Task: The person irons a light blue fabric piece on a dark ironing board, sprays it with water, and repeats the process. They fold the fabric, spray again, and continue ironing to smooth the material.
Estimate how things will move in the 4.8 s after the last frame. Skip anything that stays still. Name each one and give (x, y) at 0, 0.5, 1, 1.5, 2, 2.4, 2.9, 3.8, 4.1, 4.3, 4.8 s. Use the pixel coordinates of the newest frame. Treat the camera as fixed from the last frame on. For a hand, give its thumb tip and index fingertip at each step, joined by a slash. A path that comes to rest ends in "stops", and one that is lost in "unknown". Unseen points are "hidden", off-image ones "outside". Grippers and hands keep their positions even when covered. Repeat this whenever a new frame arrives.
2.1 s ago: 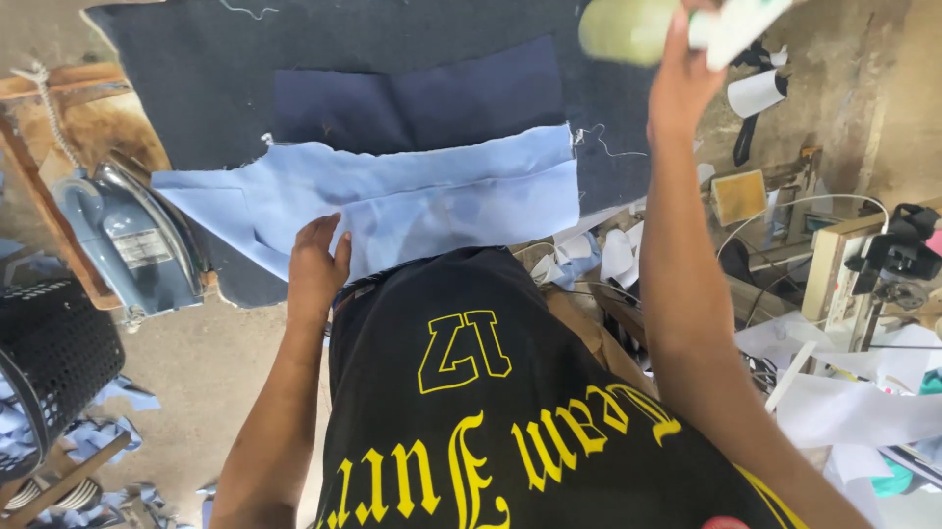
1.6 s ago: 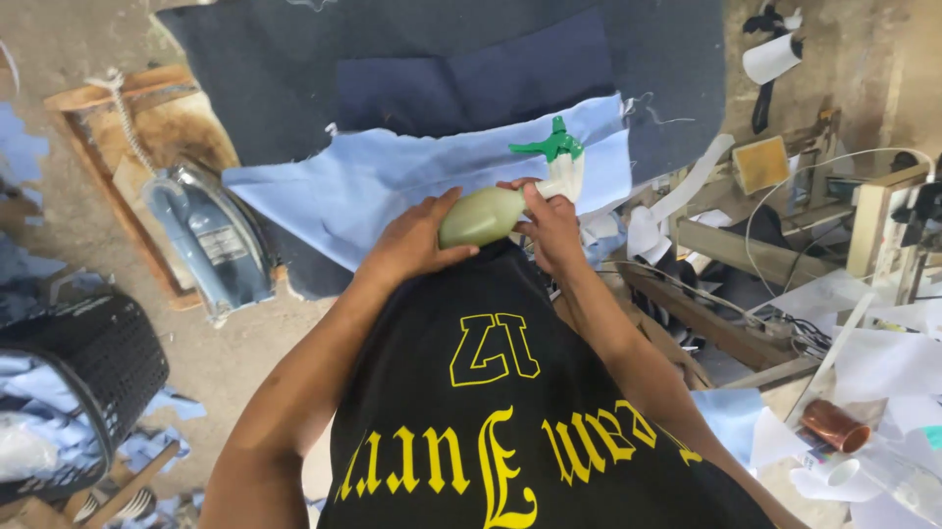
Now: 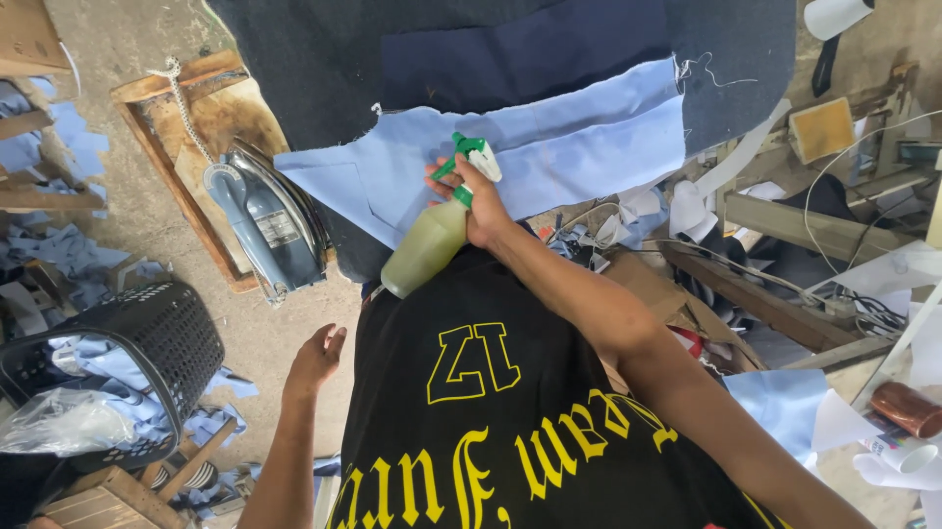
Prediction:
translucent spray bottle with green trigger: (439, 229) (475, 216) (502, 210) (549, 183) (528, 198) (553, 180) (617, 149) (630, 190) (588, 213) (564, 229) (486, 258)
left hand: (344, 324)/(334, 326) (340, 326)/(328, 327) (335, 318)/(323, 319) (339, 313)/(326, 315) (361, 307)/(345, 308) (374, 306)/(358, 308) (397, 291)/(380, 292) (405, 300)/(394, 296) (361, 332)/(348, 331) (357, 351)/(346, 349) (333, 361)/(324, 359)
right hand: (459, 153)/(441, 164) (508, 146)/(486, 158) (537, 139)/(519, 153) (598, 123)/(575, 134) (567, 132)/(551, 147) (600, 116)/(581, 122) (673, 89)/(654, 101) (683, 134)/(665, 144) (636, 160)/(614, 166) (605, 168)/(586, 176) (521, 192)/(503, 198)

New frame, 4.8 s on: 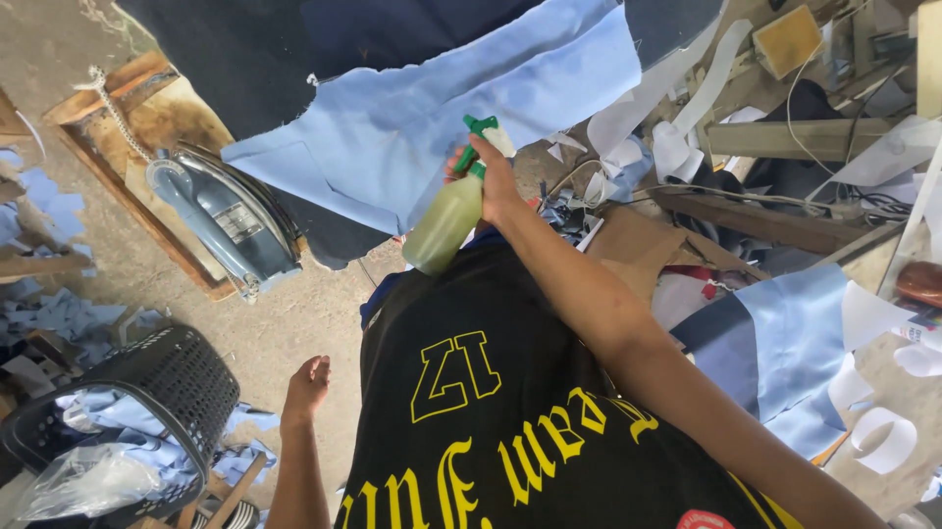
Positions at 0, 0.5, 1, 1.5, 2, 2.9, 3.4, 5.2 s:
translucent spray bottle with green trigger: (452, 212) (425, 230) (424, 232) (440, 217) (471, 185) (445, 213) (450, 199) outside
left hand: (325, 355)/(317, 357) (321, 360)/(315, 364) (326, 363)/(319, 366) (320, 359)/(313, 362) (321, 351)/(313, 355) (317, 352)/(309, 356) (317, 354)/(308, 357) (413, 250)/(407, 261)
right hand: (471, 134)/(455, 146) (435, 150)/(422, 164) (430, 156)/(421, 173) (458, 138)/(450, 146) (508, 121)/(489, 128) (460, 138)/(448, 152) (474, 125)/(460, 137) outside

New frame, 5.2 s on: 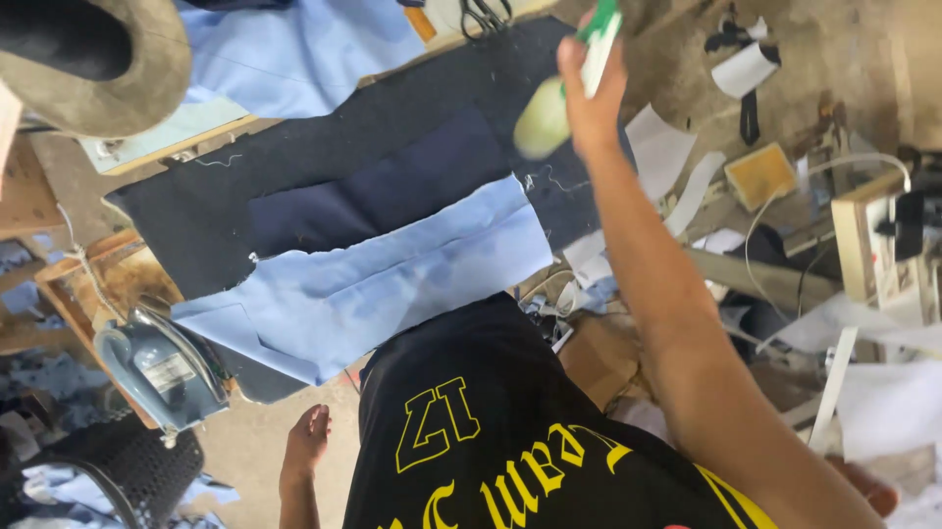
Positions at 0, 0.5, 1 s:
translucent spray bottle with green trigger: (556, 106) outside outside
left hand: (324, 406)/(325, 407) (379, 452)/(379, 455) (155, 381)/(140, 376)
right hand: (568, 45)/(585, 23) outside (565, 124)/(577, 114)

